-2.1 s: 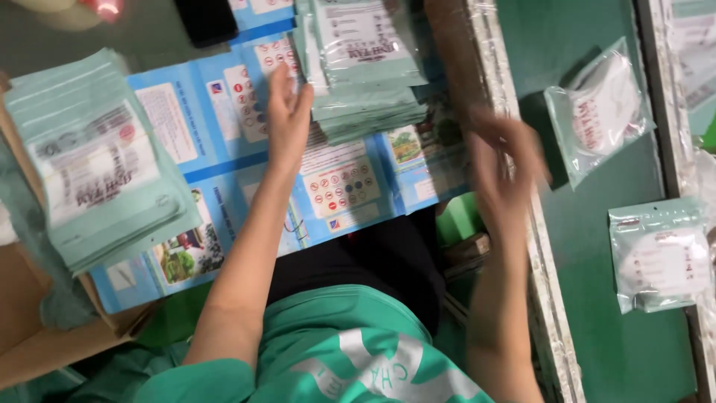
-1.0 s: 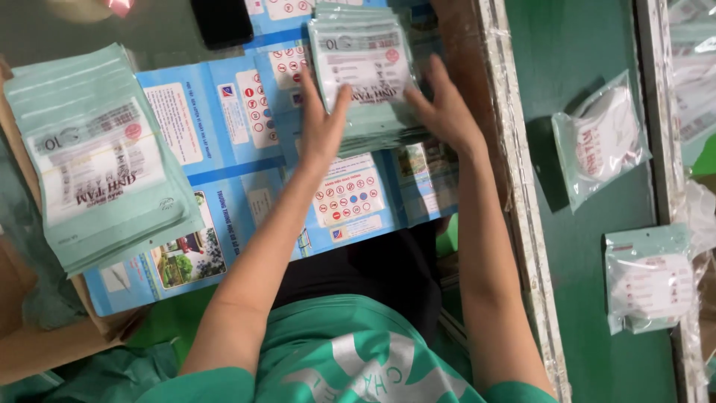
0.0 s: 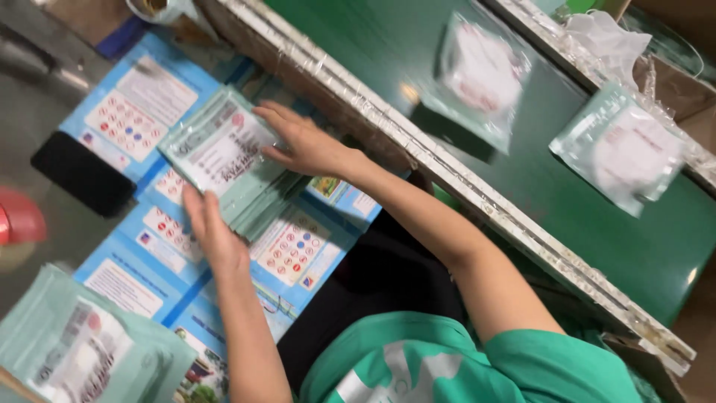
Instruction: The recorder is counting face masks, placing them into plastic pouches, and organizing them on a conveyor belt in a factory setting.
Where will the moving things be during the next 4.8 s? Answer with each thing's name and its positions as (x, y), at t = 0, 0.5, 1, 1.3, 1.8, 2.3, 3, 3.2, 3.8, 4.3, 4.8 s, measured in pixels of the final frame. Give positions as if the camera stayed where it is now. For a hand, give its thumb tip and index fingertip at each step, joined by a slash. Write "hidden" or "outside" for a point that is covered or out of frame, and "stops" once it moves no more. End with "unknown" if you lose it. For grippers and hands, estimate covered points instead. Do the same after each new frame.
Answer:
bundle of white face masks: hidden outside outside (459, 94) (479, 110) (483, 139) (479, 128) (474, 139) (478, 139) (471, 136) (470, 135)
left hand: (208, 194)/(189, 180) (174, 206)/(137, 197) (292, 131)/(243, 80) (417, 91)/(412, 64) (453, 160)/(445, 77) (445, 164)/(454, 105) (464, 158)/(468, 95) (473, 158)/(470, 101) (467, 156)/(473, 112) (463, 159)/(468, 110) (456, 160)/(456, 108)
right hand: (265, 148)/(253, 101) (386, 43)/outside outside (465, 124)/(488, 49) (461, 154)/(529, 80) (456, 166)/(509, 105) (485, 155)/(494, 119) (480, 150)/(479, 127) (487, 145)/(483, 126) (482, 145)/(485, 131) (485, 146)/(486, 131)

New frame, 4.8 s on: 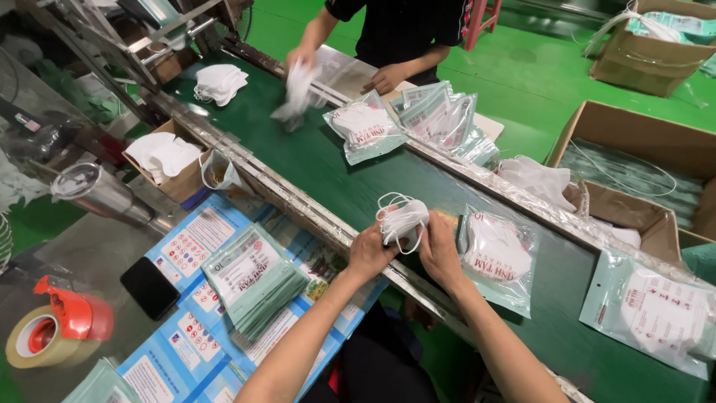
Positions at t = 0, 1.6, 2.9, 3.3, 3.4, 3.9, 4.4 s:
bundle of white face masks: (403, 221) (425, 222) (338, 225) (287, 259) (282, 257) (274, 245) (278, 227)
green printed plastic pouch: hidden hidden (242, 263) (240, 241) (262, 249) (251, 211) (276, 219)
left hand: (405, 243)/(393, 204) outside (262, 274)/(263, 275) (258, 264)/(253, 248) (256, 258)/(251, 250) (243, 256)/(211, 244) (291, 259)/(286, 245)
right hand: (419, 228)/(418, 217) (444, 222)/(446, 225) (357, 218)/(354, 224) (294, 246)/(294, 243) (295, 250)/(300, 243) (294, 238)/(295, 216) (305, 248)/(301, 239)

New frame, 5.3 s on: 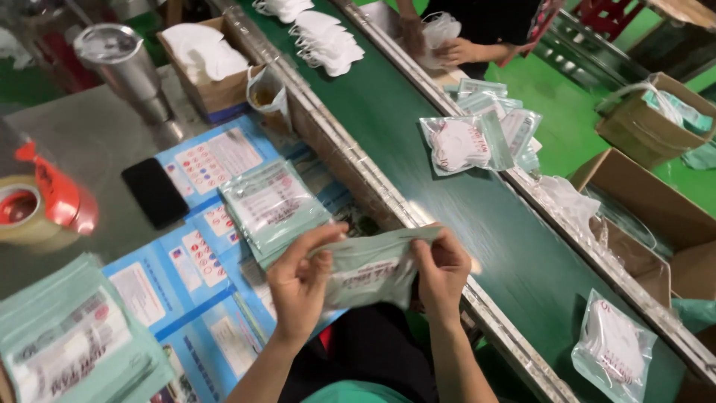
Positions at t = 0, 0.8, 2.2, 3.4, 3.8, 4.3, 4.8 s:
green printed plastic pouch: (375, 269) (380, 285) (571, 245) (628, 322) hidden hidden hidden
green pouch filled with masks: (465, 144) (465, 144) (465, 144) (595, 278) hidden hidden hidden
bundle of white face masks: (328, 45) (328, 45) (399, 153) (501, 193) (596, 233) (562, 228) (505, 215)
left hand: (330, 249)/(340, 236) (367, 264)/(366, 258) (387, 175)/(386, 141) (455, 218)/(448, 203) (514, 252)/(521, 217) (486, 260)/(493, 212) (467, 244)/(476, 209)
right hand: (418, 240)/(419, 236) (419, 252)/(419, 252) (404, 170)/(391, 147) (560, 281)/(570, 261) (569, 299)/(621, 255) (490, 259)/(553, 209) (503, 240)/(514, 213)

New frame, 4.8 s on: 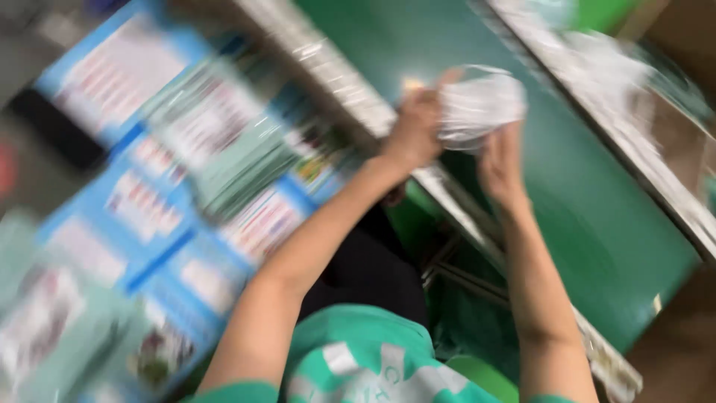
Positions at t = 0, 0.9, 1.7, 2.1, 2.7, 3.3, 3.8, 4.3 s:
bundle of white face masks: (479, 107) (203, 127) (213, 127) (222, 117) hidden hidden hidden hidden
green printed plastic pouch: hidden (167, 94) (189, 72) (128, 91) (371, 174) (555, 171) (437, 229) (349, 283)
left hand: (447, 132)/(459, 84) (233, 134)/(235, 131) (223, 154)/(177, 141) (233, 139)/(230, 121) (358, 196)/(362, 163) (541, 162)/(546, 142) (396, 203)/(401, 195) (332, 269)/(331, 265)
right hand: (492, 124)/(512, 83) (261, 109)/(257, 99) (284, 109)/(289, 88) (295, 139)/(295, 124) (386, 197)/(400, 179) (561, 192)/(564, 188) (488, 202)/(488, 201) (390, 250)/(391, 247)

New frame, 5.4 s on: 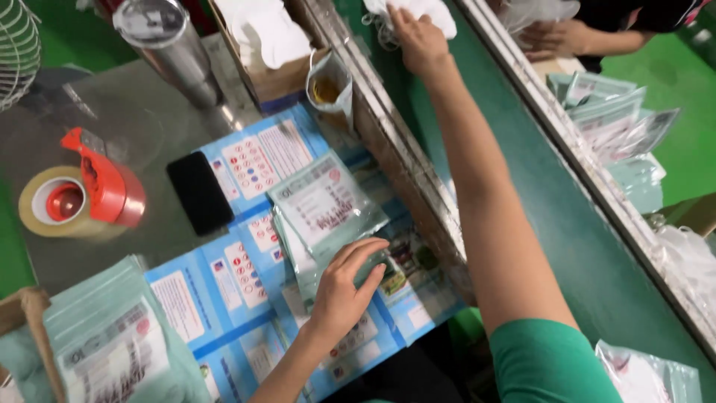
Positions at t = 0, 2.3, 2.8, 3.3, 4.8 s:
bundle of white face masks: (412, 18) (595, 297) (612, 306) (561, 291) (344, 257)
left hand: (386, 267)/(386, 243) (555, 293)/(547, 275) (566, 307)/(582, 263) (502, 293)/(512, 276) (339, 205)/(355, 203)

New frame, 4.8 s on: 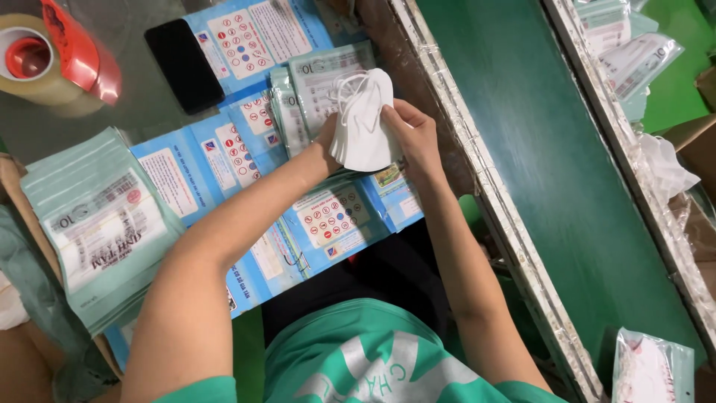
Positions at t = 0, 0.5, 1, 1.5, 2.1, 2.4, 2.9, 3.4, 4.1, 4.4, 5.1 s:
bundle of white face masks: (365, 121) (385, 145) (407, 157) (396, 158) (459, 207) hidden hidden hidden hidden hidden hidden
green printed plastic pouch: (331, 87) (340, 96) (388, 94) (335, 100) (385, 182) (387, 211) (397, 222) (395, 242) (692, 306) stops
bundle of white face masks: hidden hidden hidden (498, 24) (498, 24) (498, 24) (498, 24) (498, 24) (490, 12) (452, 48) (579, 157)
left hand: (354, 109)/(370, 109) (351, 129)/(357, 122) (395, 166)/(371, 135) (384, 158)/(375, 137) (433, 213)/(446, 185) (462, 238)/(471, 228) (402, 211)/(401, 203) (439, 240)/(442, 236) (440, 205)/(449, 170) (443, 122)/(441, 61) (568, 180)/(562, 163)
right hand: (387, 110)/(377, 103) (403, 136)/(406, 127) (431, 160)/(439, 146) (422, 183)/(419, 164) (474, 227)/(491, 209) (445, 247)/(456, 234) (511, 223)/(512, 224) (468, 242)/(466, 239) (506, 64)/outside (475, 68)/(471, 41) outside/(687, 253)

